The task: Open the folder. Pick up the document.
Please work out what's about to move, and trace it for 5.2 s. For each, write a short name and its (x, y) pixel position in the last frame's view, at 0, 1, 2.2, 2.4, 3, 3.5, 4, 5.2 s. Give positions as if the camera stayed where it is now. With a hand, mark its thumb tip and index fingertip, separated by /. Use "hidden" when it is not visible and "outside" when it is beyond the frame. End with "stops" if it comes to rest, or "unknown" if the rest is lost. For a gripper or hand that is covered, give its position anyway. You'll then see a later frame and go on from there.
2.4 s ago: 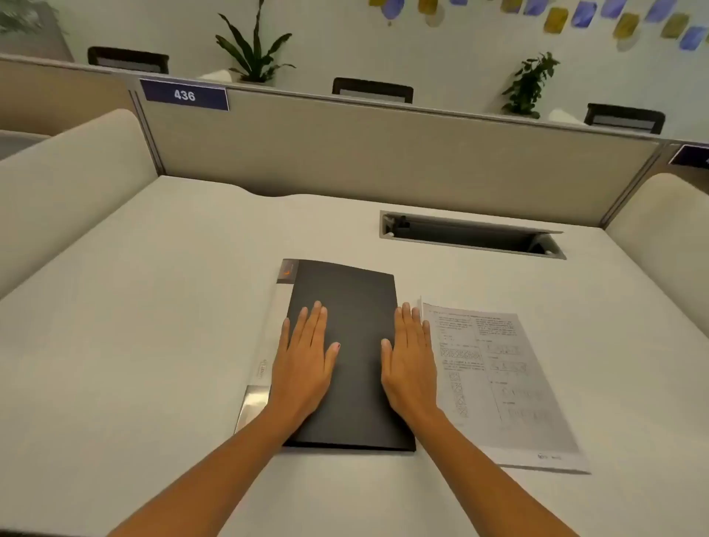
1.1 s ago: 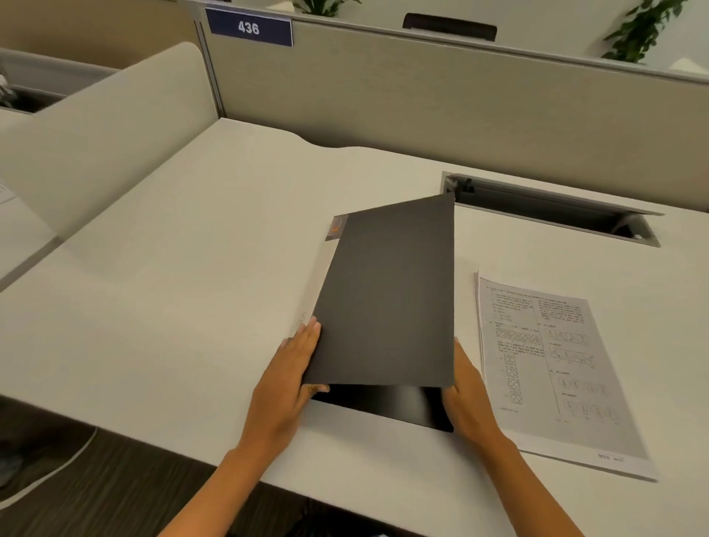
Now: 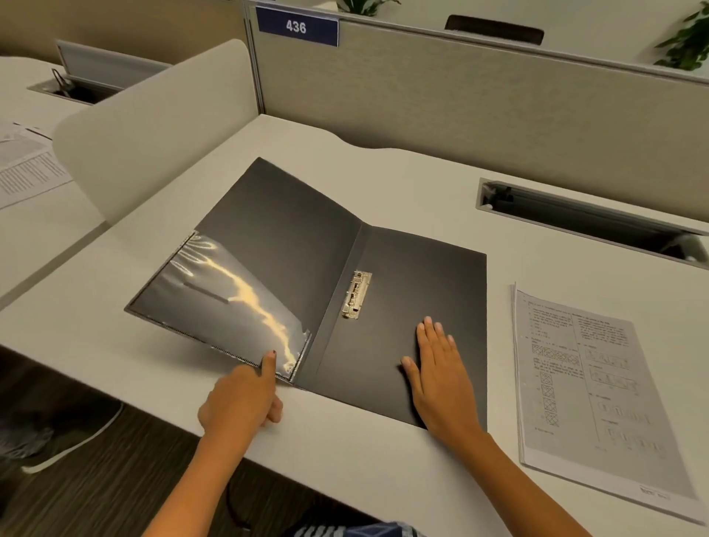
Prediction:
left hand: (269, 346)/(274, 400) (344, 301)/(330, 283) (351, 309)/(332, 284) (351, 309)/(332, 284) (352, 307)/(333, 283) (351, 295)/(332, 286) (361, 236)/(362, 251) (400, 302)/(407, 291)
right hand: (405, 357)/(423, 321) (389, 291)/(405, 265) (385, 293)/(404, 269) (384, 294)/(404, 269) (386, 293)/(404, 268) (385, 292)/(404, 268) (387, 292)/(405, 268) (462, 313)/(467, 298)

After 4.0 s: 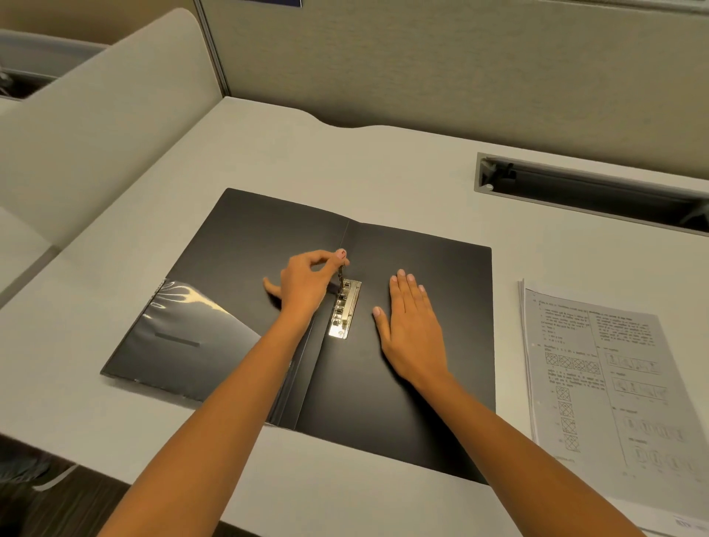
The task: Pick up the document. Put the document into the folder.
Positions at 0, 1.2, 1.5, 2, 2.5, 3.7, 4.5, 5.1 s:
stack of printed sheets: (609, 401) (609, 401) (609, 401) (609, 401) (609, 401) (539, 277) (475, 301) (470, 290)
left hand: (342, 247)/(345, 262) (391, 326)/(399, 312) (461, 369)/(470, 357) (554, 424)/(550, 381) (554, 444)/(546, 383) (453, 257)/(459, 247) (376, 280)/(393, 276) (375, 328)/(365, 293)
right hand: (378, 306)/(396, 274) (464, 329)/(469, 310) (570, 395)/(577, 376) (692, 462)/outside outside (673, 337)/(675, 326) (559, 340)/(550, 329) (537, 360)/(528, 346)

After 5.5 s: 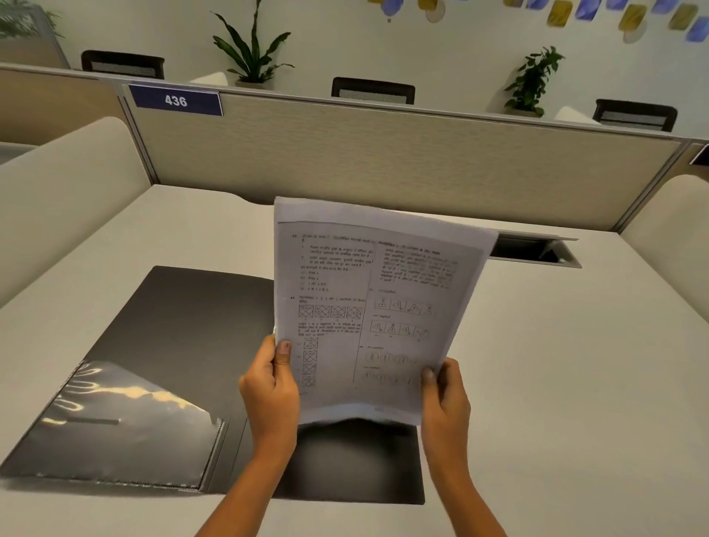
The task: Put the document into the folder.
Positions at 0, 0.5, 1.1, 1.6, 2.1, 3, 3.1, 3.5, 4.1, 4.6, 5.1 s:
stack of printed sheets: (369, 319) (331, 280) (360, 309) (355, 361) (349, 356) (340, 273) (346, 267) (355, 313) (355, 315) (366, 352) (346, 360)
left hand: (285, 344)/(294, 340) (296, 349)/(303, 335) (233, 335)/(237, 323) (241, 353)/(249, 341) (244, 364)/(257, 358) (264, 210)/(198, 153) (268, 234)/(175, 198) (270, 316)/(287, 317) (281, 321)/(292, 326) (264, 349)/(264, 338) (242, 374)/(245, 359)
right hand: (422, 367)/(416, 363) (398, 362)/(404, 340) (464, 351)/(459, 338) (454, 379)/(448, 363) (444, 385)/(434, 372) (422, 301)/(407, 295) (431, 302)/(417, 296) (421, 339)/(411, 325) (406, 352)/(403, 347) (415, 370)/(413, 362) (398, 372)/(392, 370)

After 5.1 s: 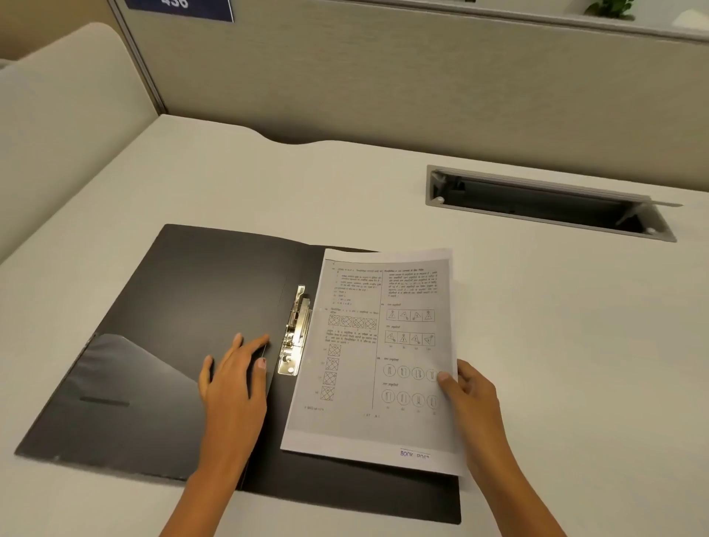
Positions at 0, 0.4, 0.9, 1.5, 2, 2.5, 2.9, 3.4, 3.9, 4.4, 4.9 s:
stack of printed sheets: (379, 354) (372, 351) (365, 354) stops
left hand: (259, 359)/(262, 340) (260, 358)/(265, 338) (260, 359)/(266, 341) (255, 358)/(265, 340) (248, 360)/(263, 347) (277, 457)/(269, 392) (275, 455)/(266, 388) (271, 454)/(264, 389) (235, 416)/(251, 374) (245, 408)/(257, 378) (301, 333)/(281, 299)
right hand: (439, 369)/(432, 366) (436, 368)/(428, 361) (417, 362)/(425, 362) (425, 381)/(438, 351) (415, 378)/(435, 356) (442, 298)/(447, 273) (435, 287)/(440, 262) (436, 288)/(439, 266) (416, 296)/(421, 267) (350, 325)/(367, 290) (344, 328)/(360, 293)

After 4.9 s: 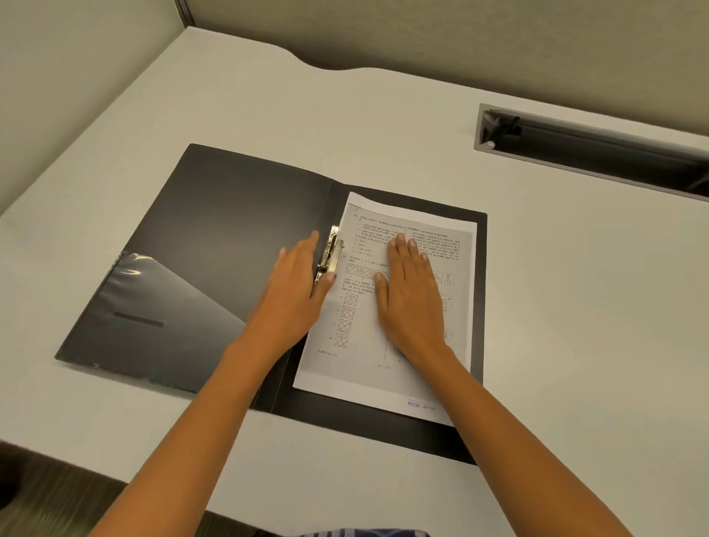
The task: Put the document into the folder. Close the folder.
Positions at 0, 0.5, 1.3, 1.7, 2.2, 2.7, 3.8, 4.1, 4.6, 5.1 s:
black clip folder: (302, 283) (302, 283) (302, 283) (302, 283) (302, 283) (302, 283) (302, 283) (300, 291) (304, 299) (398, 306)
left hand: (334, 272)/(314, 236) (330, 234)/(329, 220) (313, 288)/(301, 300) (314, 295)/(300, 310) (314, 296)/(300, 311) (313, 293)/(297, 311) (230, 353)/(166, 346) (170, 379)/(163, 366) (235, 382)/(213, 367) (332, 421)/(348, 369)
right hand: (377, 272)/(396, 238) (377, 273)/(396, 238) (377, 272)/(397, 237) (376, 273)/(397, 238) (375, 272)/(396, 237) (376, 272)/(396, 238) (377, 354)/(391, 309) (376, 370)/(386, 326) (380, 371)/(379, 331) (511, 371)/(494, 351)

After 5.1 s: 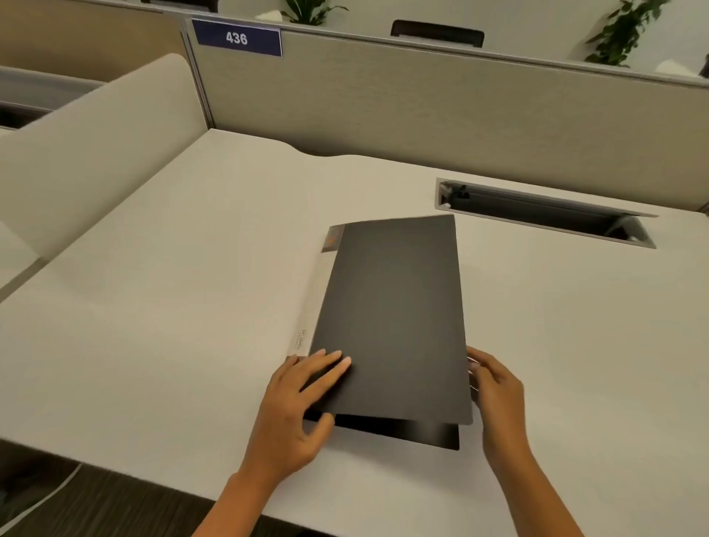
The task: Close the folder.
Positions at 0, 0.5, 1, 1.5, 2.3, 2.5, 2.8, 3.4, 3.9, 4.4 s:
black clip folder: (382, 323) (381, 328) (379, 330) (380, 326) (385, 264) (390, 213) (388, 186) (386, 193) (387, 187) (387, 187)
left hand: (332, 409)/(345, 356) (336, 367)/(327, 331) (342, 369)/(327, 331) (345, 368)/(326, 328) (304, 292)/(298, 274) (312, 240)/(311, 225) (322, 203)/(321, 193) (334, 202)/(330, 198) (338, 231)/(331, 205) (343, 231)/(325, 204)
right hand: (475, 362)/(460, 347) (443, 377)/(463, 368) (453, 370)/(463, 394) (451, 372)/(458, 391) (455, 318)/(462, 291) (453, 263)/(462, 242) (439, 221)/(446, 207) (429, 223)/(434, 221) (419, 246)/(420, 230) (426, 247)/(435, 228)

